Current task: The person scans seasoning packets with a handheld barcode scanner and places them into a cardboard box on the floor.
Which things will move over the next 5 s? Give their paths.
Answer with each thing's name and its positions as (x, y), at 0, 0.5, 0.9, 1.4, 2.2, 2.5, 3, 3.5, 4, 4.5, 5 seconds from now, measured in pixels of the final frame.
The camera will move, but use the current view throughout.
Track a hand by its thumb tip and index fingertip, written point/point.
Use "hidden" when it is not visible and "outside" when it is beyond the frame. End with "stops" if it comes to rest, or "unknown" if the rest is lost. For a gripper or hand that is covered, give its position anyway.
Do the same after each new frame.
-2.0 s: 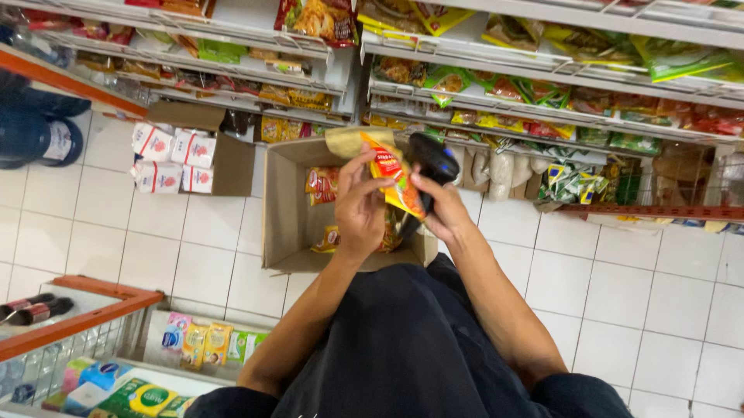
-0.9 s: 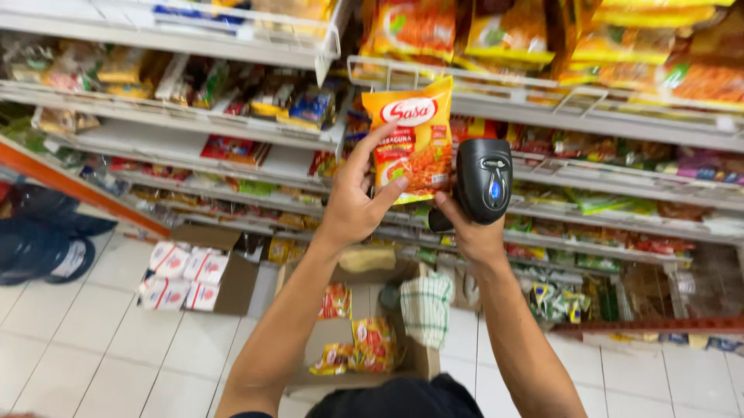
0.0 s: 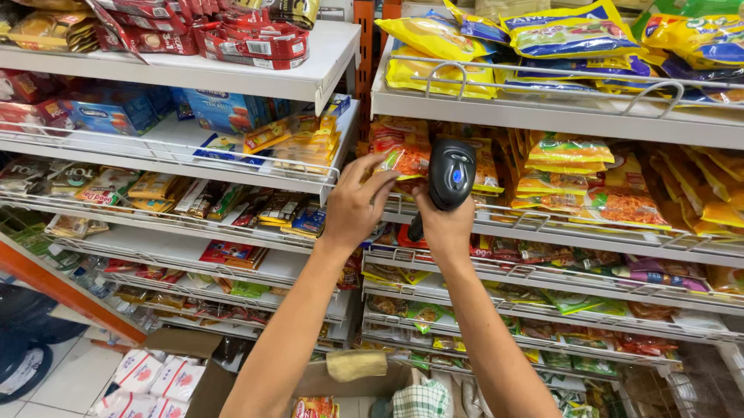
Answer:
black handheld barcode scanner: (451, 174) (437, 188) (445, 215) (398, 363) outside outside (390, 415) (396, 403) outside (446, 415) (467, 390)
orange-red Sasa seasoning packet: (315, 409) (315, 409) (315, 409) (315, 409) (323, 364) (327, 360) (318, 358) (297, 363) (310, 383) (371, 396) (437, 395)
left hand: (391, 184)/(394, 171) (382, 172)/(388, 160) (372, 201)/(373, 189) (351, 365)/(353, 362) (344, 402)/(341, 391) (342, 393)/(344, 395) (343, 397)/(342, 397) (324, 413)/(331, 405) outside/(360, 416) outside/(396, 415) outside/(418, 381)
right hand: (416, 192)/(420, 186) (407, 203)/(424, 186) (406, 218)/(415, 214) (378, 373)/(386, 364) outside outside outside outside/(389, 404) outside outside outside/(450, 402)

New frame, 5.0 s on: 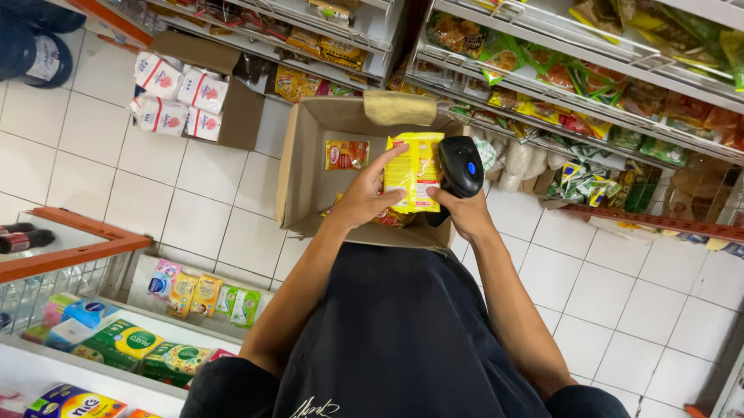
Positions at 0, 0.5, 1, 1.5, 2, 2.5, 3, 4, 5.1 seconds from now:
black handheld barcode scanner: (462, 166) (469, 163) (475, 162) (479, 162) (444, 192) (441, 204) (474, 174) (461, 179) (473, 181)
orange-red Sasa seasoning packet: (414, 172) (422, 176) (405, 147) (418, 151) (400, 133) (403, 135) (406, 178) (429, 159) (413, 166)
green-and-white checkered cloth: (488, 154) (488, 154) (488, 154) (488, 154) (488, 154) (488, 154) (465, 177) (484, 194) (468, 207)
left hand: (406, 195)/(407, 147) (400, 156)/(398, 131) (410, 175)/(408, 145) (424, 185)/(417, 140) (407, 187)/(407, 128) (413, 186)/(413, 132) (404, 185)/(411, 165) (425, 190)/(428, 134) (413, 169)/(408, 147)
right hand: (428, 193)/(438, 174) (440, 195)/(449, 172) (444, 178)/(450, 172) (436, 173)/(454, 162) (430, 219)/(430, 215) (429, 235)/(434, 230) (454, 186)/(469, 173) (437, 192)/(445, 181) (442, 192)/(447, 191)

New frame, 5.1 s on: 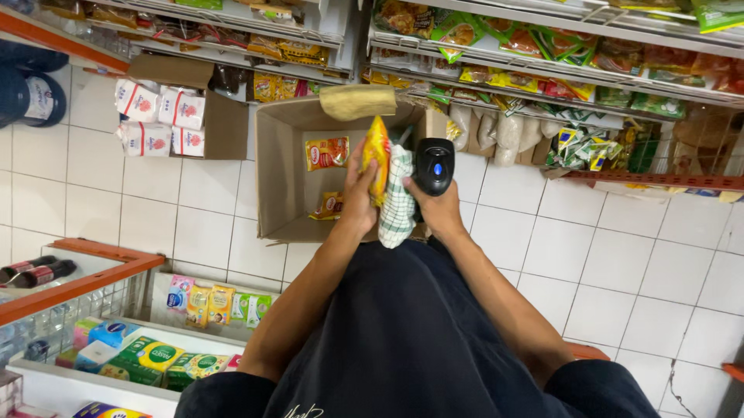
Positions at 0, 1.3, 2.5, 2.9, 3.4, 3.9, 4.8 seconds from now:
black handheld barcode scanner: (434, 166) (427, 147) outside outside outside outside (379, 116)
orange-red Sasa seasoning packet: (375, 159) (382, 160) outside outside outside outside hidden
green-and-white checkered cloth: (396, 197) hidden (434, 164) stops
left hand: (374, 162)/(368, 141) (384, 155)/(377, 132) outside outside outside outside (332, 138)/(334, 133)
right hand: (403, 182)/(411, 180) (398, 168)/(404, 141) outside outside outside outside (354, 128)/(359, 112)

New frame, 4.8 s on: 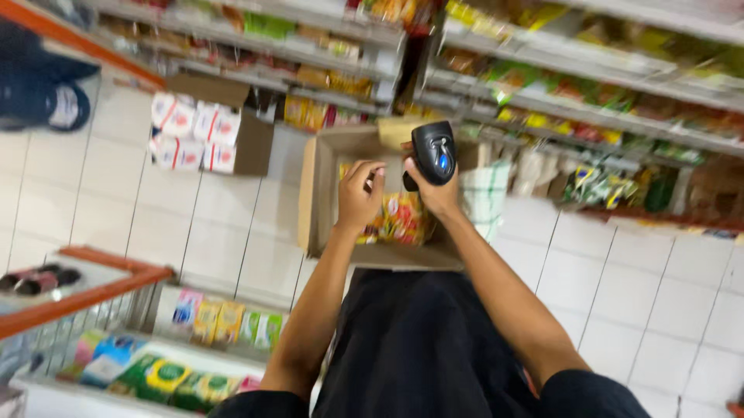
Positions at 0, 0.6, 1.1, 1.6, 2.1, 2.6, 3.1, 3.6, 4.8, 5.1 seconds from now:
black handheld barcode scanner: (434, 152) (431, 206) (430, 201) (431, 204) (421, 205) (431, 199) (442, 204) (438, 202) (424, 203) (417, 216)
yellow-orange Sasa seasoning packet: hidden hidden hidden (384, 220) (391, 219) (394, 219) (400, 226) (388, 232) (365, 236) (368, 217)
yellow-orange Sasa seasoning packet: (369, 232) (369, 232) (369, 214) (364, 223) (367, 238) (355, 233) (352, 217) (349, 198) (349, 198) hidden
left hand: (381, 171)/(384, 166) (374, 217)/(370, 218) (376, 242)/(373, 238) (376, 222)/(374, 221) (373, 225)/(376, 223) (364, 229)/(355, 212) (396, 217)/(400, 210) (385, 212)/(389, 212) (369, 218)/(375, 218) (365, 200)/(372, 197)
right hand: (407, 163)/(411, 147) (413, 214)/(417, 215) (414, 209)/(417, 212) (416, 211)/(417, 213) (402, 214)/(406, 209) (406, 210)/(415, 204) (415, 218)/(426, 204) (404, 219)/(418, 203) (390, 218)/(397, 208) (395, 235)/(401, 233)

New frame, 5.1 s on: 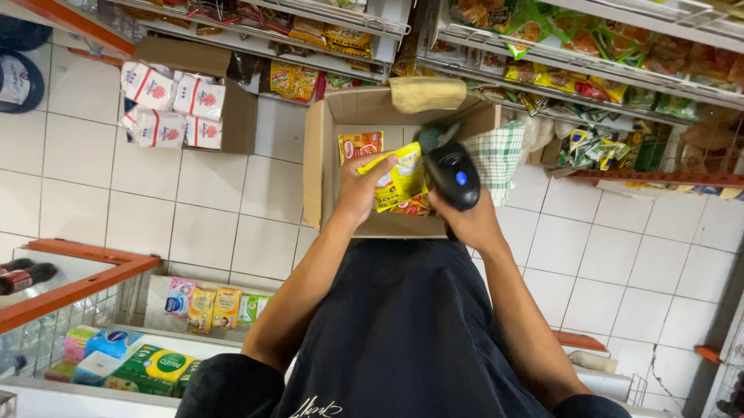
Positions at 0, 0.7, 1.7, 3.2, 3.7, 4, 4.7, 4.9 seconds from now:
black handheld barcode scanner: (453, 175) (512, 163) (639, 114) outside outside outside outside outside
yellow-orange Sasa seasoning packet: (395, 178) (486, 177) (680, 167) hidden hidden hidden hidden hidden
left hand: (394, 159)/(398, 155) (446, 150)/(445, 143) (553, 140)/(547, 128) outside outside outside outside outside
right hand: (429, 196)/(435, 193) (487, 186)/(490, 183) (572, 130)/(592, 112) outside outside outside outside outside

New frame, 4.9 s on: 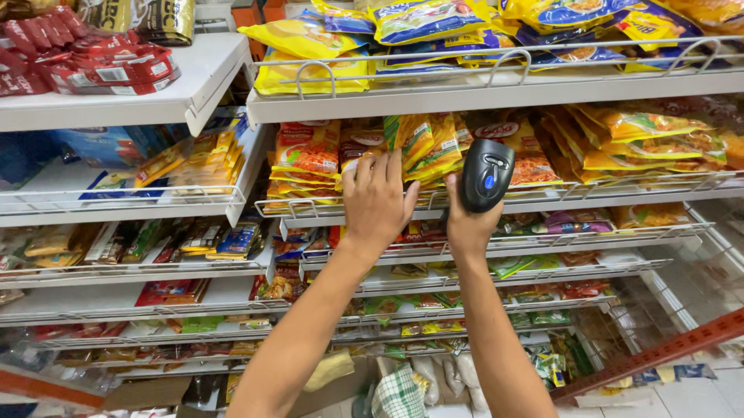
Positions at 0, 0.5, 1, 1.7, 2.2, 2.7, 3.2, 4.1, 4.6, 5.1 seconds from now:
black handheld barcode scanner: (486, 175) (502, 171) (499, 169) (502, 169) (502, 175) (489, 179) (491, 175) (500, 168) (493, 163) (498, 167)
stack of yellow-green seasoning packets: (427, 145) (444, 146) (447, 145) (449, 140) (450, 143) (444, 142) (455, 143) stops
left hand: (417, 186)/(398, 150) (430, 165)/(431, 136) (431, 148)/(428, 131) (428, 140)/(425, 136) (429, 151)/(426, 138) (427, 161)/(430, 138) (442, 151)/(438, 138) (434, 151)/(424, 135) (430, 140)/(427, 130) (429, 148)/(421, 132)
right hand: (452, 179)/(466, 173) (466, 180)/(483, 164) (464, 177)/(475, 167) (466, 175)/(477, 159) (466, 181)/(476, 169) (454, 184)/(464, 173) (457, 183)/(464, 172) (463, 175)/(473, 163) (456, 174)/(467, 161) (461, 175)/(470, 166)

